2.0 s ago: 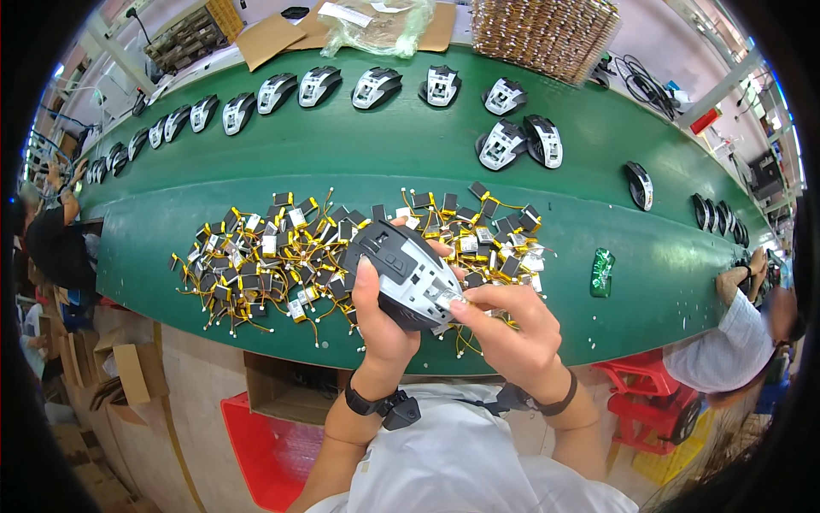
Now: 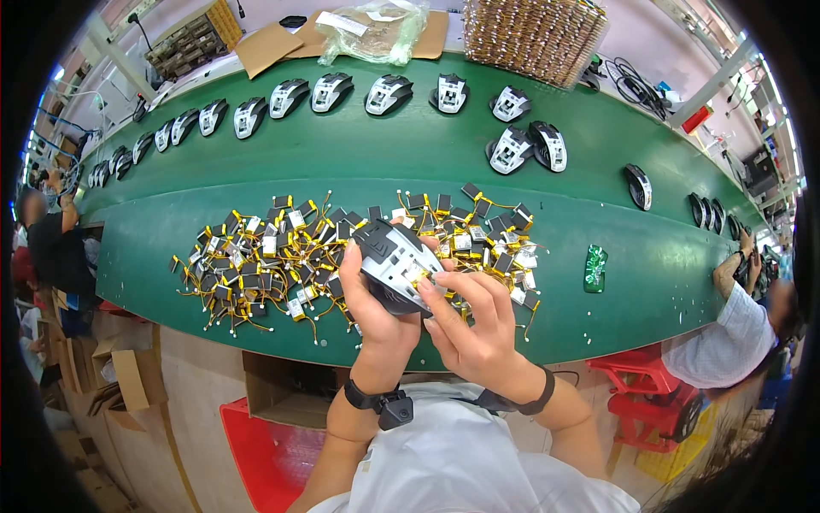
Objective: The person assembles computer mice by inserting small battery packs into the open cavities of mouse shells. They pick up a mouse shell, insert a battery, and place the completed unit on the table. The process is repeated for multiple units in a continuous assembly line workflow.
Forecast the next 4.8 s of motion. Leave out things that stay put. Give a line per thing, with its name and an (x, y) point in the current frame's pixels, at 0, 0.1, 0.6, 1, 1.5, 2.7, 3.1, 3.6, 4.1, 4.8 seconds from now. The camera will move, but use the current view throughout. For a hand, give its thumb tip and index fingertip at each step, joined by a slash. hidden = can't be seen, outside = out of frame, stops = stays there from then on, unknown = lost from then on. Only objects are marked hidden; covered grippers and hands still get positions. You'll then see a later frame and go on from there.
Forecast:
black and silver mouse shell: (397, 265) (392, 268) (382, 272) (380, 273) (375, 282) (608, 168) stops
black and silver mouse shell: (548, 145) (548, 145) (548, 145) (548, 145) (548, 145) (556, 142) (384, 257) (357, 277) (360, 280) (373, 280)
small battery pack with wires: (418, 280) (419, 283) (417, 291) (418, 303) (408, 320) hidden hidden hidden hidden hidden
left hand: (344, 248)/(401, 223) (342, 251)/(402, 224) (334, 254)/(393, 223) (339, 251)/(403, 227) (356, 252)/(415, 237) (367, 284)/(390, 256) (352, 256)/(381, 222) (311, 258)/(372, 235) (313, 261)/(377, 235) (333, 258)/(396, 236)
right hand: (430, 319)/(425, 289) (435, 319)/(430, 297) (448, 322)/(430, 300) (449, 330)/(432, 316) (416, 325)/(411, 268) (542, 141)/(556, 124) (394, 279)/(388, 227) (475, 203)/(480, 200) (496, 221)/(509, 205) (529, 240)/(522, 223)

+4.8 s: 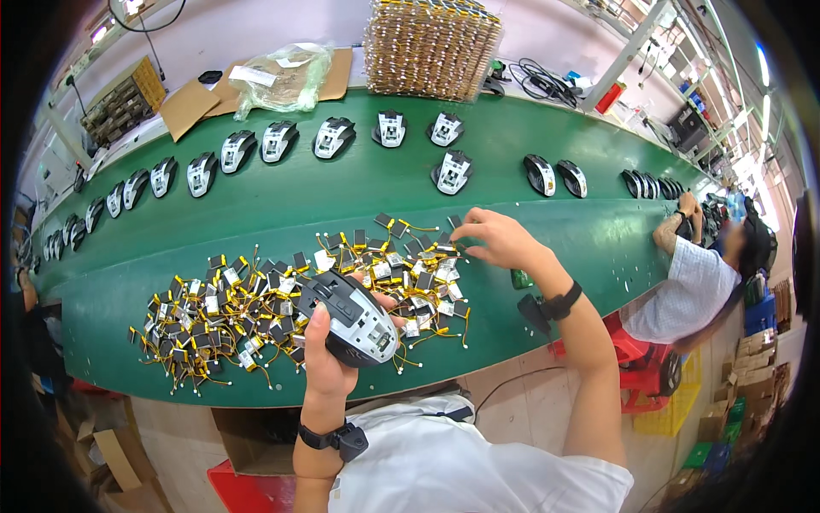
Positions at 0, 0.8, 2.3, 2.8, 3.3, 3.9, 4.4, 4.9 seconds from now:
black and silver mouse shell: (348, 318) (360, 312) (311, 323) (323, 325) (319, 321) (326, 319) (312, 326) (317, 332)
small battery pack with wires: hidden (463, 274) (391, 330) hidden hidden hidden (384, 342) (400, 323)
left hand: (312, 304)/(359, 275) (331, 302)/(374, 271) (288, 310)/(337, 272) (291, 296)/(349, 280) (290, 292)/(348, 283) (291, 305)/(351, 272) (296, 357)/(323, 273) (306, 361)/(341, 279)
right hand: (473, 254)/(463, 241) (474, 282)/(468, 264) (398, 345)/(384, 337) (401, 351)/(381, 337) (398, 354)/(387, 342) (406, 344)/(398, 335) (377, 346)/(378, 358) (383, 358)/(388, 369)

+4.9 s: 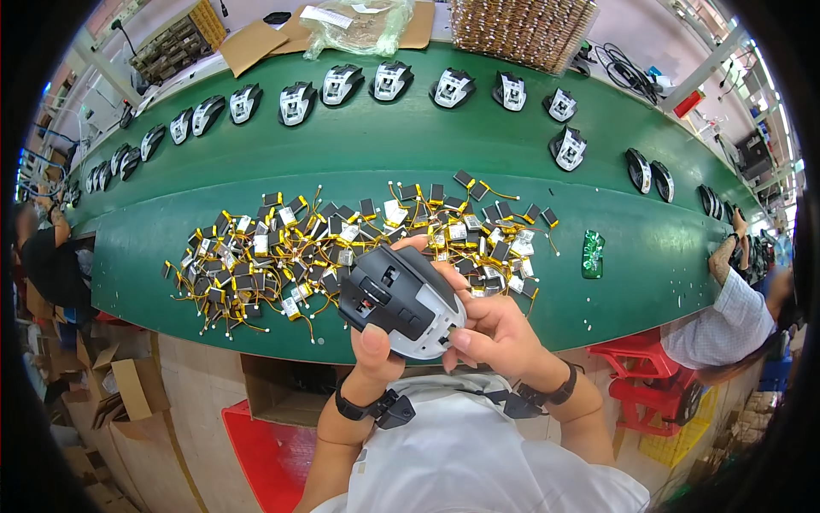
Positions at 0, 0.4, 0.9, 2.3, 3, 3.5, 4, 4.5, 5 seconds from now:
black and silver mouse shell: (401, 301) (406, 306) (399, 277) (407, 274) (418, 278) (405, 266) (391, 260) (409, 262) (424, 276)
small battery pack with wires: (476, 299) (493, 285) (512, 268) (432, 298) (441, 309) (432, 289) (417, 271) (433, 278) (451, 301)
left hand: (375, 332)/(420, 238) (380, 346)/(421, 242) (361, 282)/(408, 224) (358, 240)/(435, 230) (373, 244)/(442, 235) (352, 241)/(421, 219) (331, 249)/(397, 213) (355, 237)/(426, 217) (383, 246)/(451, 232)
right hand: (451, 334)/(451, 346) (455, 340)/(449, 347) (496, 283)/(502, 251) (468, 317)/(448, 300) (458, 323)/(467, 312) (457, 302)/(455, 288) (432, 307)/(426, 282) (453, 314)/(440, 292) (452, 318)/(475, 236)

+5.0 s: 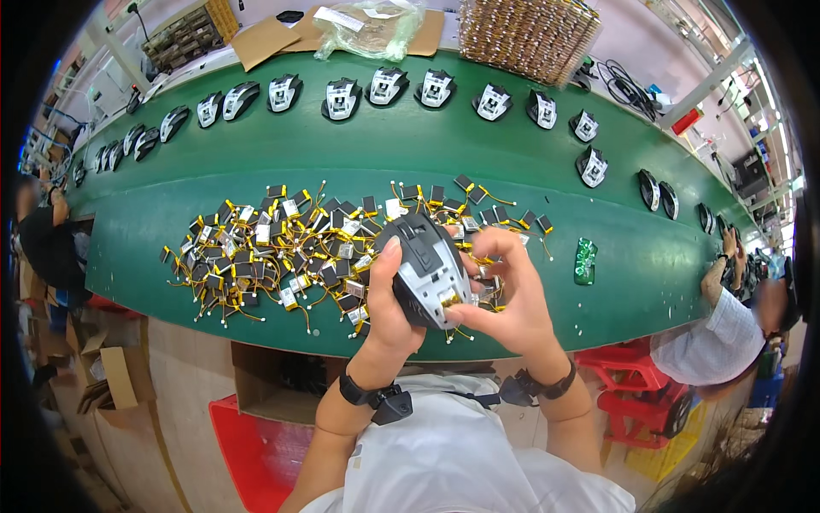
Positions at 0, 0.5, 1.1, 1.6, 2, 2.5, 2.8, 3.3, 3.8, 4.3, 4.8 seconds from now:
black and silver mouse shell: (425, 272) (432, 270) (438, 261) (636, 168) (625, 185) stops
black and silver mouse shell: (591, 165) (591, 165) (591, 165) (591, 165) (606, 162) (443, 269) (353, 281) (388, 275) (408, 259) (402, 266) (421, 321)
small battery pack with wires: hidden hidden hidden hidden hidden hidden hidden (492, 233) (501, 268) (475, 282) (493, 285)
left hand: (387, 242)/(451, 232) (383, 246)/(444, 233) (402, 248)/(427, 227) (424, 255)/(428, 225) (403, 261)/(406, 232) (430, 265)/(422, 211) (294, 241)/(374, 220) (328, 234)/(407, 226) (338, 220)/(416, 208) (332, 233)/(412, 214) (390, 333)/(446, 272)
right hand: (449, 314)/(475, 237) (454, 327)/(454, 241) (459, 304)/(461, 234) (631, 186)/(637, 176) (588, 160)/(608, 155) (433, 315)/(421, 236) (528, 229)/(526, 221) (489, 234)/(483, 229) (473, 267)/(474, 257) (471, 290)/(463, 275) (467, 276)/(475, 277)

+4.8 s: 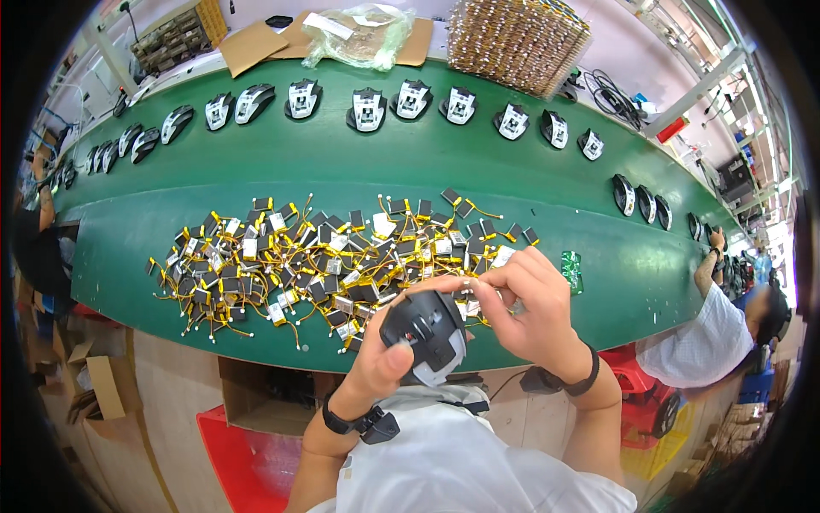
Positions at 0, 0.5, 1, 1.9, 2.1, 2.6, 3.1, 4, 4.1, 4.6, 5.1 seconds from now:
black and silver mouse shell: (424, 336) (415, 334) (403, 307) (398, 288) (412, 294) (387, 286) (385, 282) (339, 280) (335, 281) (373, 287) (371, 291)
small battery pack with wires: (504, 296) (496, 288) hidden hidden hidden (493, 313) (460, 305) (414, 356) (416, 339) (427, 312) (430, 289)
left hand: (402, 349)/(455, 284) (370, 316)/(451, 284) (345, 260)/(421, 252) (351, 252)/(410, 252) (358, 253)/(421, 254) (318, 255)/(396, 230) (308, 256)/(385, 225) (291, 255)/(354, 218) (290, 258)/(353, 219) (300, 272)/(371, 225) (303, 294)/(363, 229)
right hand: (477, 288)/(485, 289) (473, 281)/(485, 274) (449, 345)/(451, 331) (446, 343)/(443, 327) (451, 343)/(452, 329) (470, 326)/(469, 304) (464, 303)/(448, 277) (421, 365)/(402, 337) (419, 356)/(403, 337) (423, 320)/(436, 322) (435, 294)/(442, 284)

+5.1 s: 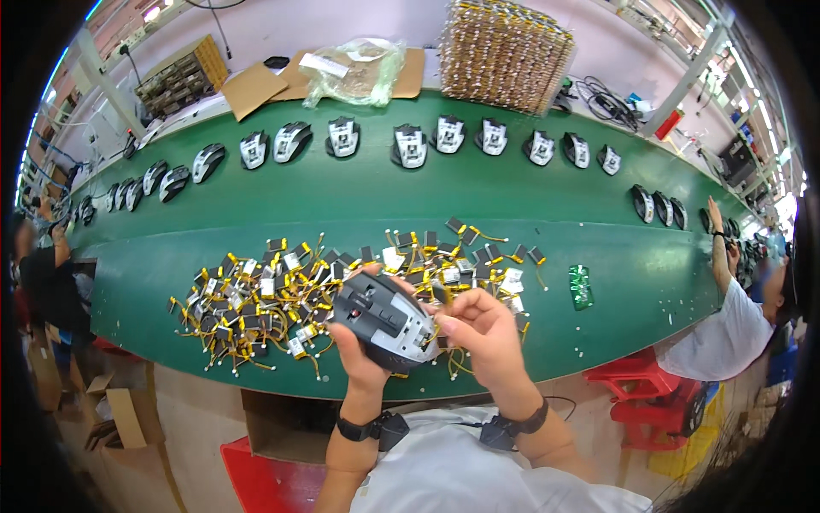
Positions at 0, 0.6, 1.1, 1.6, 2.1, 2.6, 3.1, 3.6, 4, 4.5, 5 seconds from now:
black and silver mouse shell: (387, 321) (380, 315) (379, 317) (386, 319) (419, 311) (410, 296) (400, 281) (404, 284) (377, 290) (387, 303) (372, 297)
small battery pack with wires: (442, 315) (432, 326) (425, 347) (436, 338) hidden hidden hidden hidden hidden (413, 326) (398, 314)
left hand: (323, 328)/(375, 264) (310, 312)/(373, 259) (307, 312)/(376, 259) (317, 329)/(374, 263) (363, 314)/(407, 271) (355, 273)/(412, 264) (353, 254)/(395, 258) (357, 254)/(404, 260) (315, 270)/(357, 254) (323, 279)/(389, 254) (312, 279)/(375, 253)
right hand: (446, 320)/(453, 310) (438, 345)/(440, 328) (427, 359)/(429, 336) (455, 332)/(448, 324) (454, 324)/(467, 338) (470, 315)/(470, 304) (441, 330)/(435, 319) (433, 327)/(438, 312) (430, 341)/(405, 322) (429, 346)/(426, 331) (424, 355)/(409, 332)

